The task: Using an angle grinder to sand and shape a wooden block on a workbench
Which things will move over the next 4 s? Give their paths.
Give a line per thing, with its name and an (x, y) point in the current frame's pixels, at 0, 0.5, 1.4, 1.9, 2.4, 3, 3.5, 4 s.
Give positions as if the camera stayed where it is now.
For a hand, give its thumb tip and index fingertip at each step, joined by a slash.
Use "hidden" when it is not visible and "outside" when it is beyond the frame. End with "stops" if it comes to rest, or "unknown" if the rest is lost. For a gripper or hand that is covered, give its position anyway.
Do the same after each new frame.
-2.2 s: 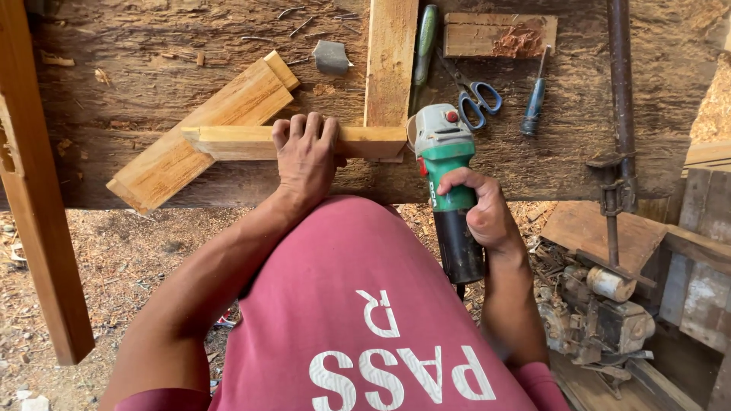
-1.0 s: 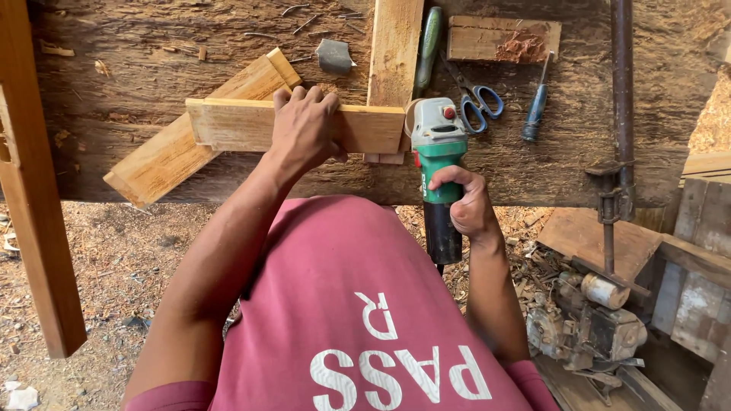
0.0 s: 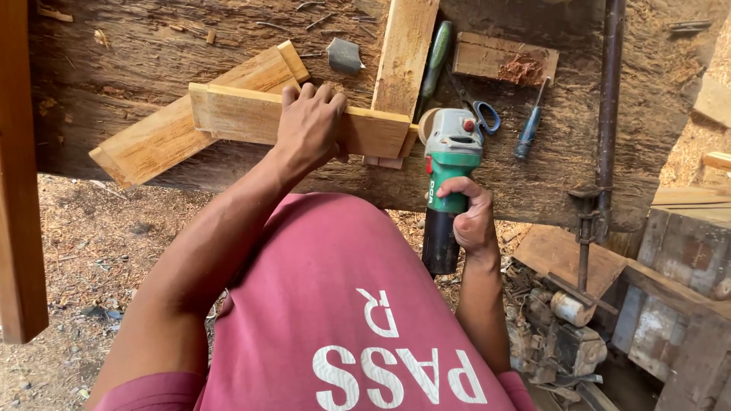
green angle grinder: (449, 183) (442, 189) (446, 184) (448, 181) (467, 189) (445, 218) (435, 218) (433, 218)
left hand: (340, 159)/(338, 112) (348, 155)/(338, 118) (340, 123)/(336, 108) (342, 155)/(336, 111) (343, 139)/(343, 123) (330, 150)/(355, 122) stops
right hand: (446, 224)/(437, 196) (442, 230)/(430, 202) (448, 228)/(430, 194) (448, 221)/(435, 192) (471, 234)/(453, 199) (444, 269)/(433, 242) (434, 265)/(424, 242) (426, 259)/(420, 237)

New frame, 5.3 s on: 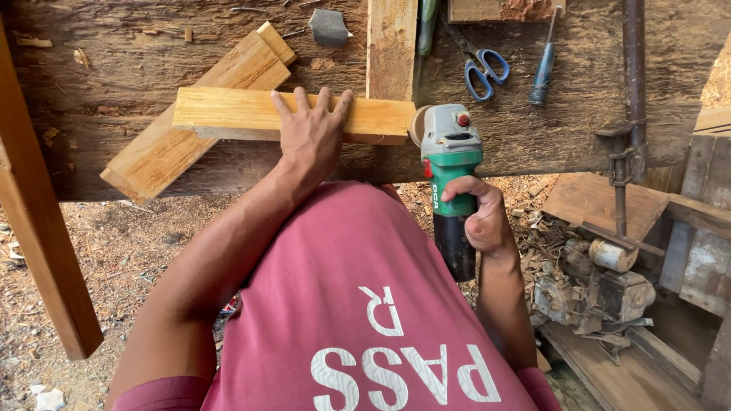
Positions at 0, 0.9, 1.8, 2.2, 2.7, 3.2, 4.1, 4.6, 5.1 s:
green angle grinder: (452, 183) (456, 188) (467, 180) (461, 160) (450, 139) (453, 136) (461, 137) (449, 135) (459, 140)
left hand: (331, 129)/(347, 99) (326, 138)/(347, 98) (329, 129)/(342, 94) (332, 141)/(340, 84) (342, 146)/(342, 87) (343, 146)/(342, 90) (345, 146)/(343, 89) (344, 147)/(340, 86) (343, 145)/(345, 91)
right hand: (448, 229)/(441, 205) (457, 228)/(445, 201) (470, 227)/(454, 193) (468, 212)/(449, 183) (456, 189)/(443, 166) (465, 188)/(445, 163) (468, 188)/(450, 163) (460, 185)/(442, 160) (472, 190)/(450, 165)

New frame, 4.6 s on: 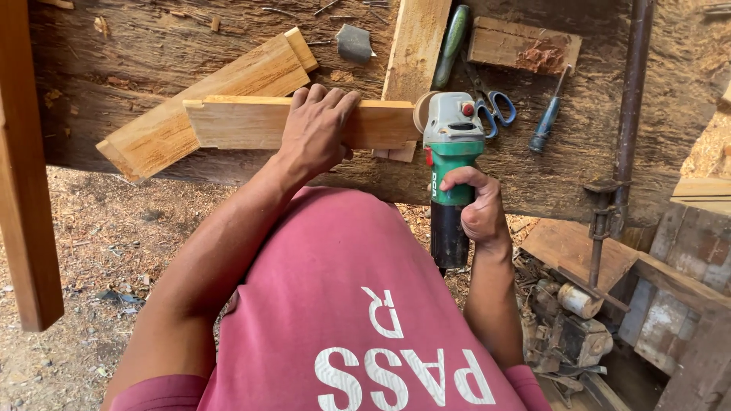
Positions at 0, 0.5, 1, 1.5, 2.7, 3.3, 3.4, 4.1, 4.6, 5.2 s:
green angle grinder: (452, 170) (461, 176) (462, 178) (466, 169) (472, 176) (459, 173) (477, 171) (492, 196) (468, 208) (459, 209)
wooden plank with tenon ends: (302, 123) (301, 129) (301, 129) (305, 124) (306, 127) (304, 125) (305, 124) (315, 139) (311, 119) (309, 116)
left hand: (347, 160)/(355, 102) (347, 158)/(358, 108) (347, 156)/(358, 107) (349, 160)/(357, 102) (349, 157)/(359, 106) (348, 158)/(356, 101) (347, 157)/(357, 98) (367, 147)/(380, 135) (354, 140)/(386, 112) (361, 130)/(385, 110)
right hand: (455, 219)/(441, 191) (466, 227)/(448, 197) (461, 228)/(450, 198) (468, 224)/(450, 189) (482, 229)/(457, 195) (466, 224)/(446, 191) (481, 222)/(461, 187) (493, 260)/(472, 222) (480, 252)/(462, 232) (475, 254)/(453, 233)

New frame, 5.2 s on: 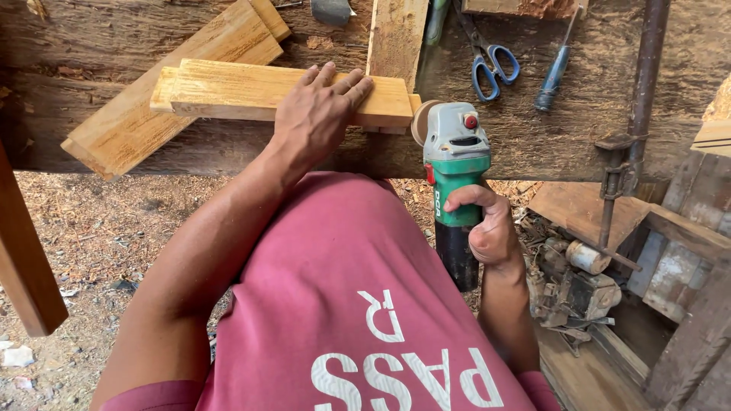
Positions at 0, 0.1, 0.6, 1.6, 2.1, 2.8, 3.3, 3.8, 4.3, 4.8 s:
green angle grinder: (457, 186) (456, 187) (461, 184) (460, 184) (460, 185) (476, 192) (481, 236) (431, 303) (349, 288) (381, 300)
wooden plank with tenon ends: (286, 94) (284, 94) (286, 93) (284, 90) (284, 87) (290, 100) (297, 109) (246, 51) (218, 25) (309, 164)
left hand: (345, 104)/(371, 79) (343, 108)/(370, 79) (345, 105)/(372, 80) (341, 92)/(369, 80) (338, 82)/(362, 81) (341, 123)/(370, 80) (296, 148)/(318, 71) (211, 80)/(294, 84) (272, 54)/outside (333, 179)/(312, 123)
right hand: (476, 234)/(451, 212) (479, 235)/(451, 215) (471, 223)/(455, 208) (479, 239)/(457, 206) (480, 241)/(457, 207) (482, 248)/(461, 205) (486, 288)/(467, 236) (427, 352)/(420, 310) (345, 342)/(343, 302) (372, 338)/(368, 320)

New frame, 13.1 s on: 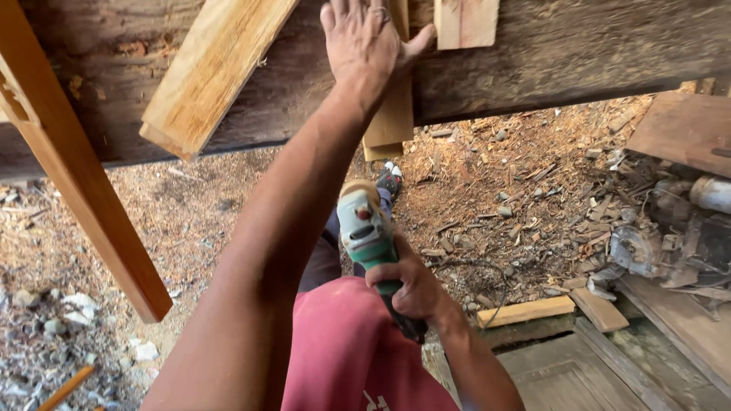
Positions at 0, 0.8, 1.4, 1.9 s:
green angle grinder: (375, 253) (467, 281) (394, 236) (419, 230)
left hand: (435, 25)/outside (369, 105)/(425, 103) (432, 56)/outside (428, 55)/outside
right hand: (396, 281)/(371, 285) (467, 317)/(450, 298) (411, 282)/(388, 271) (429, 273)/(410, 262)

